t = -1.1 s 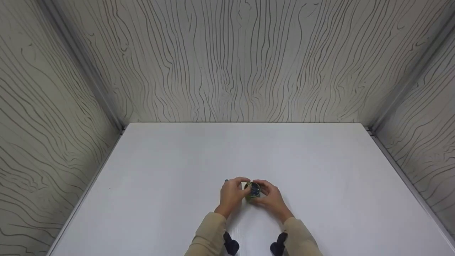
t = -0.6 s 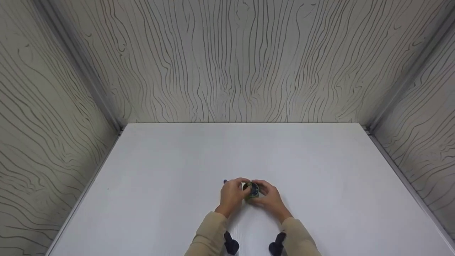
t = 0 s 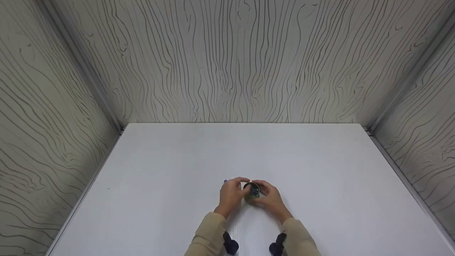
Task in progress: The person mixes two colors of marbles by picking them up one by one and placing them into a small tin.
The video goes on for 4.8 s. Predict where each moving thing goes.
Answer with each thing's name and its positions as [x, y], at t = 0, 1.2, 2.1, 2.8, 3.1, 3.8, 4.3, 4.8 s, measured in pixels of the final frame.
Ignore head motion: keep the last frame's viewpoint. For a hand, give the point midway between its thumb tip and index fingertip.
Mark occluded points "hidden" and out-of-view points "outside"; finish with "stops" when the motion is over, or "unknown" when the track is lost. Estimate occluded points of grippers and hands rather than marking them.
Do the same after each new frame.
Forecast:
left hand: [254, 189] [249, 190] [243, 190] [238, 188] [235, 188] stops

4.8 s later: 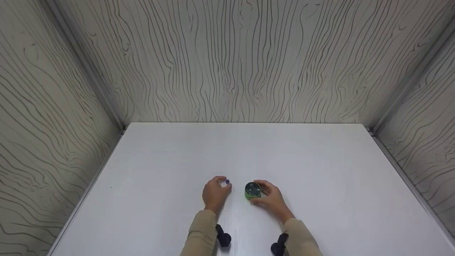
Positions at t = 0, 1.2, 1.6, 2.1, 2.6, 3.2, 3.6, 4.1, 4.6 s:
blue marble: [227, 181] [227, 181] [227, 181] [227, 181] [228, 181] [231, 181] [233, 181] [236, 181] [240, 184]
left hand: [234, 188] [234, 189] [233, 188] [233, 188] [234, 188] [237, 188] [239, 187] [243, 188] [247, 191]

